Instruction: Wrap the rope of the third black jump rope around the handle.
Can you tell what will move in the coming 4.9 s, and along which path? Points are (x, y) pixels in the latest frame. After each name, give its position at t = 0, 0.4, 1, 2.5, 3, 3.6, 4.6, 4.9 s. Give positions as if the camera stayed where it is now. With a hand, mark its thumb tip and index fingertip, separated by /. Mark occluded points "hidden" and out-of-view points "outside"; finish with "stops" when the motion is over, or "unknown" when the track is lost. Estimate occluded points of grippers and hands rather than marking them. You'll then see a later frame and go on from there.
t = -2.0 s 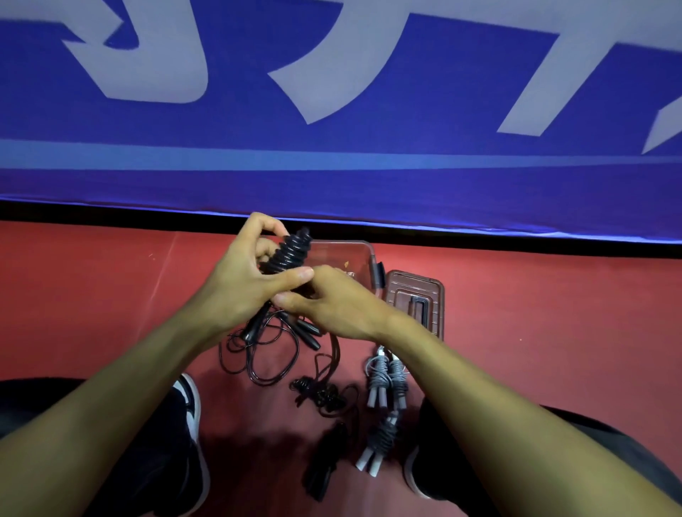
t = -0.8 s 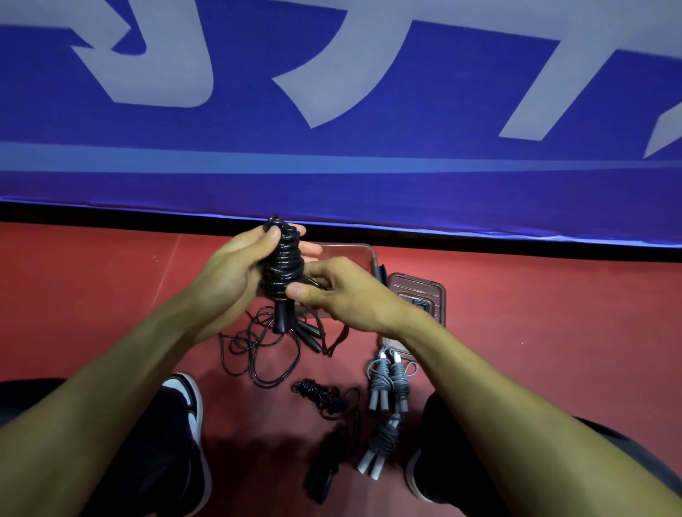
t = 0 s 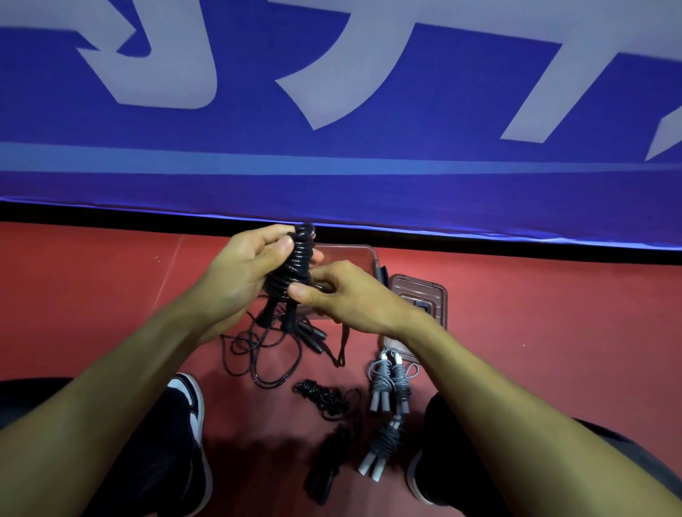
left hand: (297, 236)/(313, 239) (313, 264)/(291, 243) (312, 274)/(305, 261) (300, 248)/(319, 239) (313, 252)/(297, 250) (319, 264)/(301, 252) (297, 270)/(313, 251) (315, 265)/(286, 249)
right hand: (287, 287)/(286, 296) (287, 286)/(297, 300) (282, 292)/(291, 284) (284, 282)/(297, 294) (287, 288)/(316, 303) (279, 292)/(303, 290) (294, 287)/(312, 290) (281, 290)/(310, 296)

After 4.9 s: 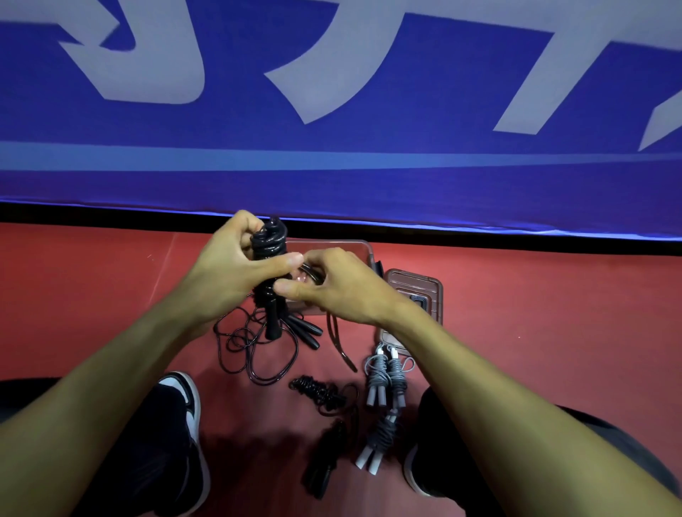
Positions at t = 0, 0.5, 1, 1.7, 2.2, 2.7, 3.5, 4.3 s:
black jump rope with slim handles: (270, 273) (276, 278) (269, 273) (281, 270) (284, 279) (283, 281) (283, 288) (288, 286)
left hand: (305, 260)/(276, 245) (291, 267)/(309, 253) (307, 241)/(285, 247) (290, 252)/(296, 240) (296, 254)/(317, 247) (302, 267)/(323, 252) (307, 259)/(289, 256) (316, 263)/(296, 253)
right hand: (271, 286)/(301, 292) (279, 287)/(270, 268) (264, 285)/(282, 281) (280, 270)/(298, 258) (280, 279)/(279, 261) (278, 294)/(281, 270) (273, 293)/(274, 274) (270, 295)/(277, 272)

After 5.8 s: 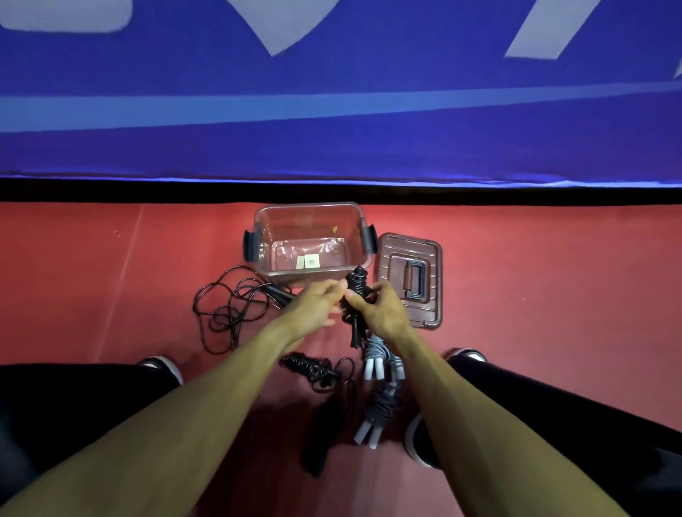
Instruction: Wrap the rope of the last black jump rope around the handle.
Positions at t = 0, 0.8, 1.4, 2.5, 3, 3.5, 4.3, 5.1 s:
black jump rope with slim handles: (357, 302) (348, 326) (322, 345) stops
black jump rope with thick handles: (243, 305) (243, 305) (243, 305) (259, 288) (192, 272) (255, 240) (252, 230) (229, 231)
left hand: (344, 281)/(354, 286) (333, 304)/(339, 317) (295, 299)/(302, 303) (274, 275)/(273, 278) (241, 218)/(267, 248) (268, 176)/(294, 220) (259, 169)/(288, 200) (279, 204)/(279, 195)
right hand: (342, 292)/(361, 295) (333, 321)/(352, 321) (325, 307)/(332, 297) (254, 305)/(259, 311) (278, 206)/(255, 155) (310, 158)/(311, 210) (297, 163)/(302, 207) (230, 180)/(259, 204)

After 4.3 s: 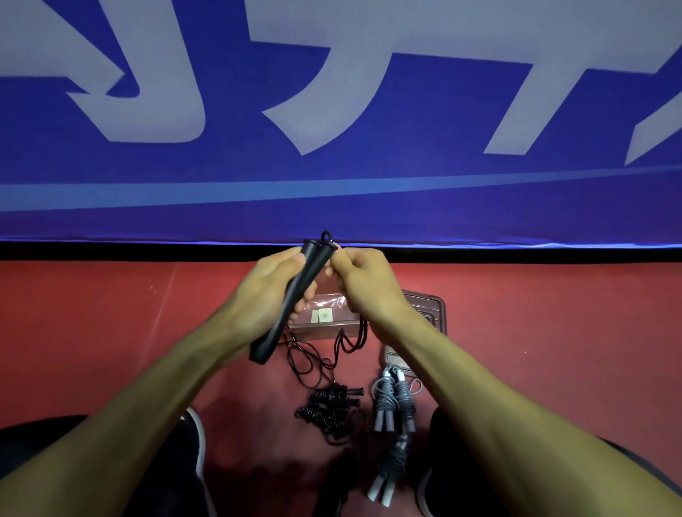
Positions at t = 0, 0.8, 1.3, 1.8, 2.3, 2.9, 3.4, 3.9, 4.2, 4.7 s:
black jump rope with thick handles: (295, 295) (280, 297) (294, 294) (298, 298) (294, 305) (301, 286) (305, 272) (293, 276) (304, 265) (296, 274)
left hand: (305, 253)/(324, 274) (318, 278)/(318, 271) (308, 256)/(309, 297) (331, 289)/(319, 277) (327, 290)/(328, 275) (323, 280)/(308, 266) (309, 255)/(309, 286) (319, 292)/(315, 278) (318, 259)/(312, 276) (322, 283)/(294, 272)
right hand: (329, 245)/(333, 279) (288, 264)/(304, 278) (309, 241)/(324, 273) (306, 248)/(319, 275) (308, 249)/(317, 280) (305, 253)/(300, 264) (309, 238)/(327, 292) (301, 257)/(313, 292) (309, 244)/(316, 280) (311, 248)/(329, 292)

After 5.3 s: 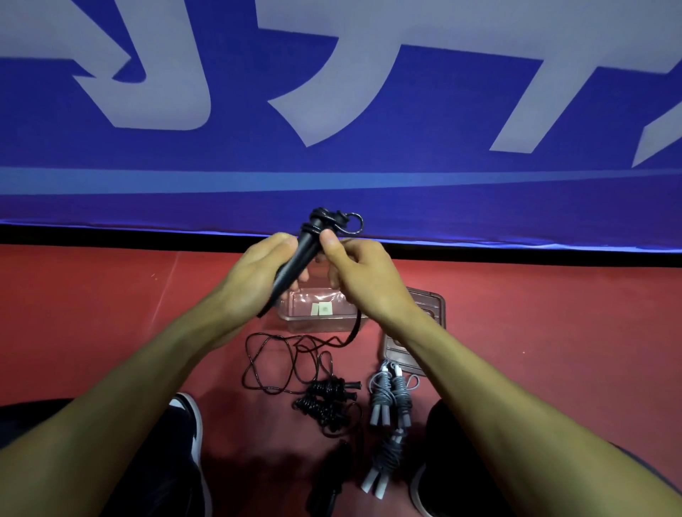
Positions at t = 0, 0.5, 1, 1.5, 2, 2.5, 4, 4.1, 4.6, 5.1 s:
black jump rope with thick handles: (300, 256) (306, 256) (309, 259) (311, 261) (317, 255) (316, 246) (317, 242) stops
left hand: (301, 235)/(309, 258) (323, 271)/(307, 272) (312, 246)/(316, 275) (329, 283)/(293, 265) (301, 238)/(317, 280) (326, 272)/(296, 247) (327, 264)/(294, 259) (306, 226)/(313, 261) (312, 250)/(307, 242) (313, 261)/(291, 251)
right hand: (322, 229)/(325, 278) (323, 230)/(327, 270) (319, 234)/(330, 272) (311, 238)/(328, 283) (325, 226)/(337, 278) (321, 224)/(335, 268) (325, 225)/(339, 271) (326, 225)/(337, 270) (327, 221)/(333, 268) (332, 212)/(318, 273)

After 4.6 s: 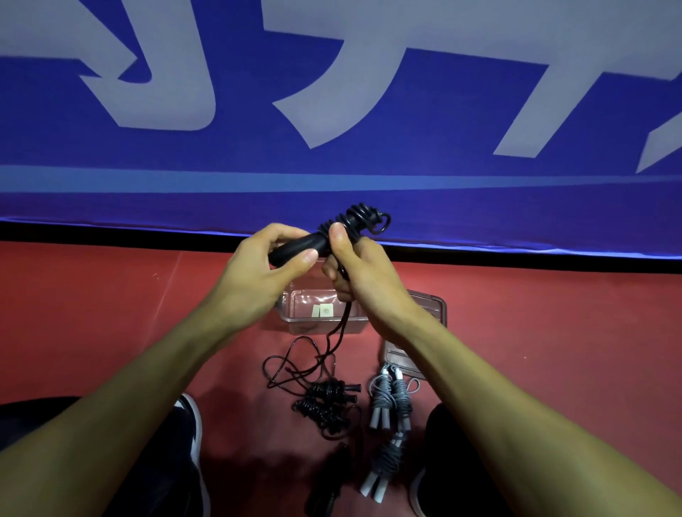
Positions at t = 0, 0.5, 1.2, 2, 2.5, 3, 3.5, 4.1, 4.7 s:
black jump rope with thick handles: (323, 240) (323, 243) (321, 241) (320, 247) (316, 258) (315, 247) (310, 248) (319, 240) (319, 246)
left hand: (314, 253)/(310, 244) (316, 263)/(293, 253) (308, 268)/(306, 254) (321, 245)/(305, 255) (324, 287)/(296, 275) (304, 236)/(312, 271) (286, 221)/(311, 271) (304, 243)/(305, 251) (304, 241)/(307, 255)
right hand: (330, 224)/(335, 271) (335, 215)/(320, 276) (327, 220)/(318, 262) (324, 225)/(320, 270) (317, 232)/(322, 287) (322, 225)/(319, 285) (317, 234)/(325, 278) (325, 228)/(323, 275) (318, 232)/(319, 277)

